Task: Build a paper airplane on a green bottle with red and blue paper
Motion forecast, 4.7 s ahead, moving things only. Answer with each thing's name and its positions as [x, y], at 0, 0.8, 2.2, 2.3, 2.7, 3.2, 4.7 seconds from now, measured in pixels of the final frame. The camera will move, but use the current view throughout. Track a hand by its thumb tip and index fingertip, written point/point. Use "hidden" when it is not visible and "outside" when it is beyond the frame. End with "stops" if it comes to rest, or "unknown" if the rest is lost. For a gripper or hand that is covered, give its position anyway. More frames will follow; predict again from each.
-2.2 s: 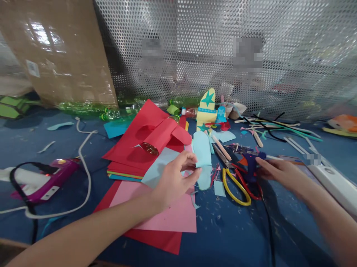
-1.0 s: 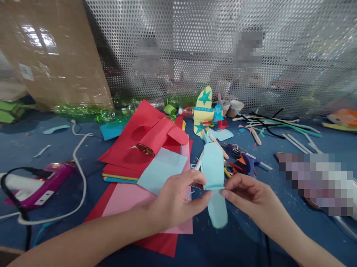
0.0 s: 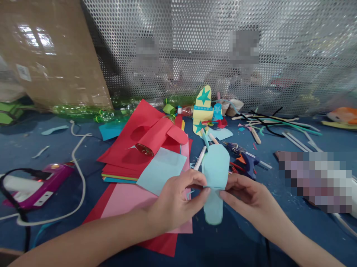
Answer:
light blue paper tail piece: [214, 184] [213, 182] [212, 190] [211, 188] [211, 187] [210, 184] [200, 164]
left hand: [205, 189]/[205, 189] [206, 187]/[204, 168] [203, 187]/[208, 186] [202, 187]/[208, 186] [208, 189]/[209, 183] [206, 183]/[201, 172] [202, 168]/[200, 165]
right hand: [218, 192]/[218, 192] [217, 186]/[218, 187] [215, 188]/[215, 184] [215, 188]/[215, 184] [213, 186]/[213, 185] [216, 189]/[216, 185] [230, 176]/[240, 175]

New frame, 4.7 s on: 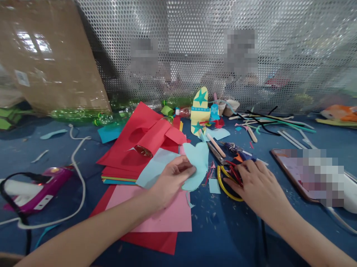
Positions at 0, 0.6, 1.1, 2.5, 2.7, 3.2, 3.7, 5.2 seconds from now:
light blue paper tail piece: [198, 164] [197, 167] [195, 166] [195, 166] [197, 168] [199, 171] [200, 173] [203, 178]
yellow and red scissors: [229, 171] [237, 156] [260, 153] [230, 187] [222, 195] stops
left hand: [200, 168]/[199, 165] [197, 167]/[198, 167] [196, 167]/[198, 161] [195, 164]/[194, 161] [197, 165]/[196, 162] [199, 168]/[197, 166] [199, 168]/[197, 167] [201, 175]/[199, 172]
right hand: [228, 175]/[238, 173] [240, 163]/[236, 165] [242, 159]/[249, 162] unknown

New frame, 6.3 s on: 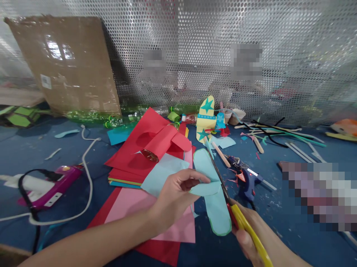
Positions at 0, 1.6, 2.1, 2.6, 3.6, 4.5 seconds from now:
light blue paper tail piece: [212, 191] [213, 194] [210, 185] [203, 182] [215, 198] [223, 190]
yellow and red scissors: [231, 205] [231, 206] [254, 179] [258, 162] [245, 162] [245, 162]
left hand: [208, 195]/[210, 184] [214, 193]/[210, 185] [209, 183]/[207, 179] [205, 179]/[205, 174] [216, 199]/[208, 191] [173, 150]/[161, 131]
right hand: [241, 236]/[228, 226] [234, 230]/[224, 226] [244, 190]/[248, 193] [256, 168]/[263, 163] [225, 201]/[221, 199] [227, 194]/[230, 187]

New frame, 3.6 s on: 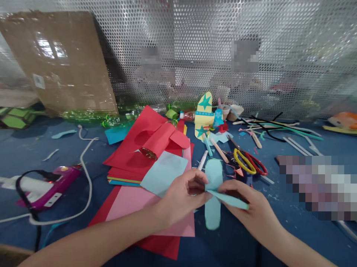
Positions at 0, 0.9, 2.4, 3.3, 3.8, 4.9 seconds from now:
light blue paper tail piece: [214, 194] [221, 186] [191, 162] [176, 162] stops
green bottle airplane wrapped in red paper: [160, 140] [161, 139] [189, 166] [192, 158] [192, 158] [201, 159]
left hand: [214, 194]/[206, 187] [171, 148]/[159, 128] [178, 187]/[175, 164] [177, 181]/[172, 143] [170, 164]/[173, 159] [171, 161]/[171, 159]
right hand: [223, 196]/[219, 194] [225, 189]/[228, 183] [191, 161]/[193, 158] [180, 159]/[177, 160] [178, 159]/[176, 158] unknown

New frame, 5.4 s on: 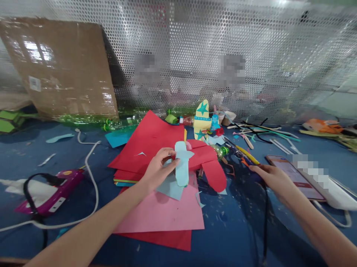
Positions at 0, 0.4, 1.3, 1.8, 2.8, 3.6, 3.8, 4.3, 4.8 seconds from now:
light blue paper tail piece: [182, 162] [182, 163] [170, 149] [172, 151] stops
dark blue glue gun: [254, 172] [250, 167] [222, 183] [215, 187] [217, 186] [214, 187] [216, 187] [212, 188] [219, 186]
left hand: [179, 159]/[179, 157] [179, 159]/[179, 156] [170, 151]/[168, 152] [172, 153]/[170, 154] stops
right hand: [247, 166]/[249, 171] [246, 172]/[246, 172] [207, 195]/[204, 193] [202, 198]/[198, 190] [204, 197]/[202, 186] [201, 197]/[201, 191] [203, 198]/[203, 191] [199, 198]/[200, 190] [207, 196]/[206, 188]

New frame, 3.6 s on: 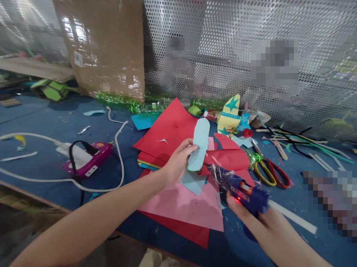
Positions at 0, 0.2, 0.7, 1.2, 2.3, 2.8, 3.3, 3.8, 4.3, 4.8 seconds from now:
light blue paper tail piece: [200, 144] [200, 144] [200, 144] [200, 144] [200, 145] [203, 143] [202, 141] [206, 145] [215, 151] [212, 159]
dark blue glue gun: [244, 191] [246, 192] [243, 192] [248, 191] [273, 181] [269, 192] [267, 199] [266, 203] stops
left hand: [199, 146]/[198, 147] [199, 146]/[198, 147] [199, 146]/[198, 147] [199, 146]/[197, 146] [200, 146]/[199, 146] [203, 145]/[201, 144] [202, 143]/[199, 143] [206, 147]/[201, 149] [208, 152]/[205, 150] [198, 158]/[197, 147]
right hand: [229, 198]/[224, 191] [231, 199]/[226, 190] [227, 199]/[224, 189] [234, 199]/[229, 188] [254, 188]/[239, 184] unknown

